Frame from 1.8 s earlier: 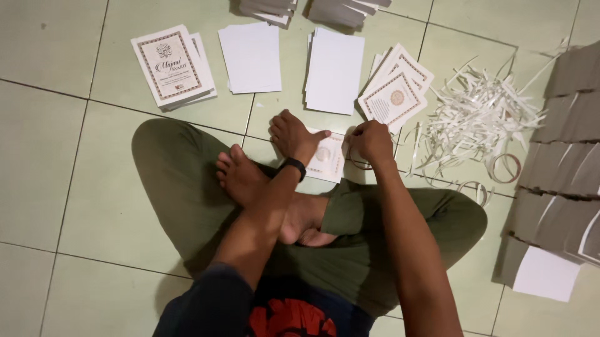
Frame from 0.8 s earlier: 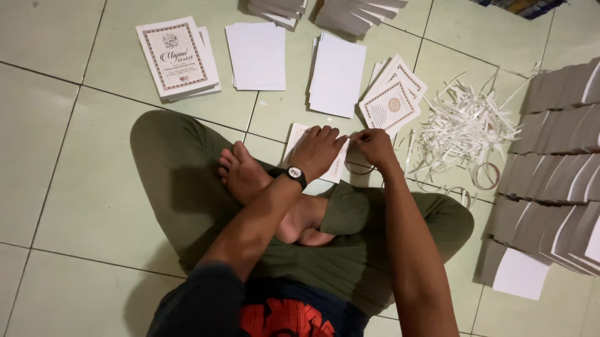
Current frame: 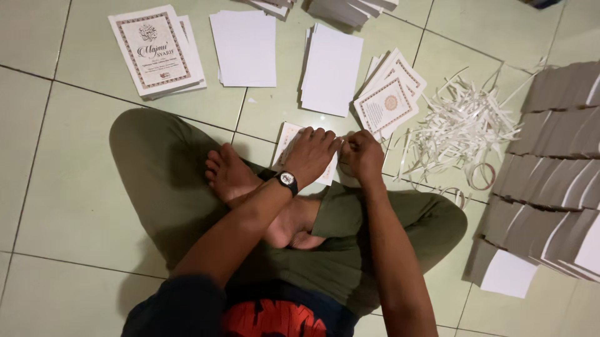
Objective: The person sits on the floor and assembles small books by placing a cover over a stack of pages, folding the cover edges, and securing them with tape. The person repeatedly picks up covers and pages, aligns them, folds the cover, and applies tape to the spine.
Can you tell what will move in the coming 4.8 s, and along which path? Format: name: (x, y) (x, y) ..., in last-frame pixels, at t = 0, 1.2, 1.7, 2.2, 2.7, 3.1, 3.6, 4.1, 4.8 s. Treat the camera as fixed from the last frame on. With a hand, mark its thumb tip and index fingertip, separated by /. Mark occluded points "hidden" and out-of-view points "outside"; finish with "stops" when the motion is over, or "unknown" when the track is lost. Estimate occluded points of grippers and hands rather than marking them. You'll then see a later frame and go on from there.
thin roll of double-sided tape: (352, 161) (350, 191) (357, 180) (385, 161) stops
left hand: (328, 151)/(335, 140) (342, 188)/(348, 187) (342, 176)/(345, 158) (306, 130)/(280, 122) (303, 128)/(281, 123) (292, 125)/(282, 125) (277, 135)/(284, 129) (277, 136)/(285, 134) (277, 134)/(285, 135)
right hand: (344, 143)/(348, 143) (373, 192)/(360, 183) (377, 197)/(395, 169) (328, 143)/(357, 135) (320, 135)/(344, 136) (335, 138)/(344, 140) (303, 130)/(301, 125) (292, 123)/(301, 126) (289, 127)/(294, 128)

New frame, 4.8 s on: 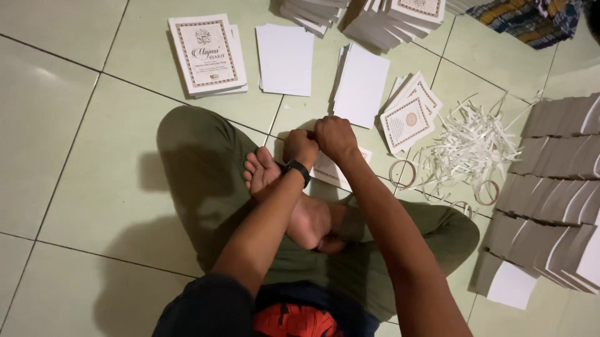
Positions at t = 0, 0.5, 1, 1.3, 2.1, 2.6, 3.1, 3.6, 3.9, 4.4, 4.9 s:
small book block with ornate bordered page: (336, 168) (336, 162) (333, 155) stops
folded white sheet with gold ornament inside: (361, 87) (361, 87) (361, 87) (361, 87) (377, 85) (376, 86) (412, 149) (379, 157) (383, 157) (372, 187) (356, 183)
white tape backing strip: (318, 137) (368, 142) (450, 170) (447, 171) hidden hidden hidden hidden hidden hidden hidden
left hand: (313, 139)/(319, 141) (309, 140)/(311, 133) (359, 128)/(372, 111) (348, 111)/(381, 102) (373, 115)/(388, 109) (381, 98)/(371, 104) (408, 162)/(389, 157) (367, 147)/(357, 133) (344, 138)/(341, 130) (355, 167)/(327, 135) (344, 162)/(337, 157)
right hand: (323, 134)/(327, 135) (387, 135)/(389, 133) (466, 173)/(465, 180) (470, 161)/(464, 169) (467, 162)/(461, 166) (463, 168)/(463, 163) (445, 165)/(442, 154) (421, 197)/(442, 186) (438, 207)/(453, 194) (394, 214)/(403, 203) (384, 181)/(387, 176)

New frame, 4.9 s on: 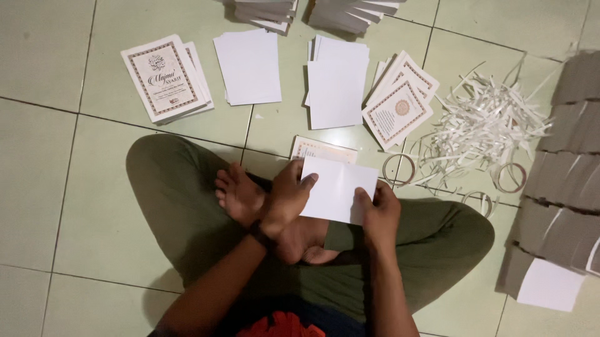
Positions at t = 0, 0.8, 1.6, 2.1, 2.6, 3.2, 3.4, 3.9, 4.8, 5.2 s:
folded white sheet with gold ornament inside: (337, 190) (327, 167) stops
left hand: (315, 172)/(310, 166) (299, 148)/(294, 147) (297, 145)/(292, 136) stops
right hand: (362, 189)/(366, 182) (354, 168)/(359, 161) (352, 165)/(361, 153) stops

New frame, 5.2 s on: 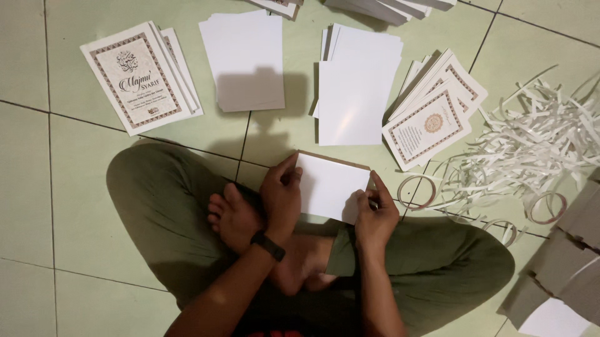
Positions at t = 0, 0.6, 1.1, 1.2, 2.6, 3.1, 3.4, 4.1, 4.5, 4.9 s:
small book block with ornate bordered page: (334, 159) (334, 159) (332, 180) (333, 182) outside outside outside (565, 328) hidden hidden
folded white sheet with gold ornament inside: (332, 188) (330, 197) (323, 213) (324, 216) outside outside outside (576, 333) hidden hidden
left hand: (298, 167)/(294, 153) (289, 171)/(282, 151) (322, 168)/(299, 162) (321, 171)/(297, 167) outside/(423, 332) outside outside (317, 260)/(317, 248) (137, 157)/(130, 141) (157, 108)/(133, 112)
right hand: (362, 193)/(374, 174) (364, 197)/(374, 177) (334, 163)/(372, 171) (333, 164)/(372, 173) outside outside outside outside (491, 265)/(509, 262) (463, 264)/(470, 255)

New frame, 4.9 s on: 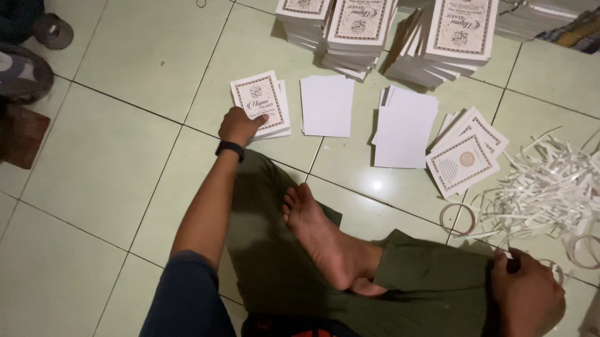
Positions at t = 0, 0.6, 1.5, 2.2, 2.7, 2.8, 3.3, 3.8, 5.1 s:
small book block with Majmu Syarif title page: (259, 103) (289, 102) (400, 249) (379, 311) (383, 305) (383, 305) (385, 314) (376, 225) (367, 200)
left hand: (268, 117)/(249, 121) (280, 115)/(274, 106) (395, 268)/(389, 249) (385, 308)/(389, 290) (389, 322)/(400, 275) (387, 323)/(399, 284) (393, 320)/(393, 303) (372, 212)/(364, 192) (358, 200)/(347, 178)
right hand: (502, 256)/(508, 253) (512, 266)/(514, 263) (378, 289)/(394, 269) (408, 299)/(406, 290) (408, 312)/(410, 306) (408, 310)/(412, 308) (420, 300)/(422, 301) (567, 233)/(561, 238) (339, 138)/(336, 123)

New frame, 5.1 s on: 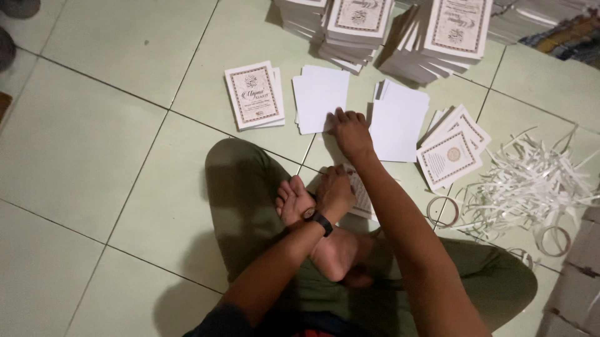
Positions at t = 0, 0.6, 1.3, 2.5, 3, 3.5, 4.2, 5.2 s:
folded white sheet with gold ornament inside: (319, 103) (281, 152) (417, 290) (431, 265) (398, 214) (392, 188) (394, 172) (391, 169)
left hand: (350, 191)/(339, 170) (342, 162)/(338, 133) (351, 270)/(355, 267) (286, 206)/(315, 221) (362, 188)/(356, 186) (351, 180)/(348, 176) (346, 174)/(342, 177) (345, 173)/(345, 167)
right hand: (330, 130)/(328, 114) (351, 146)/(350, 139) (403, 256)/(388, 251) (416, 288)/(392, 258) (406, 209)/(417, 200) (395, 198)/(404, 192) (399, 193)/(405, 187) (401, 193)/(405, 187)

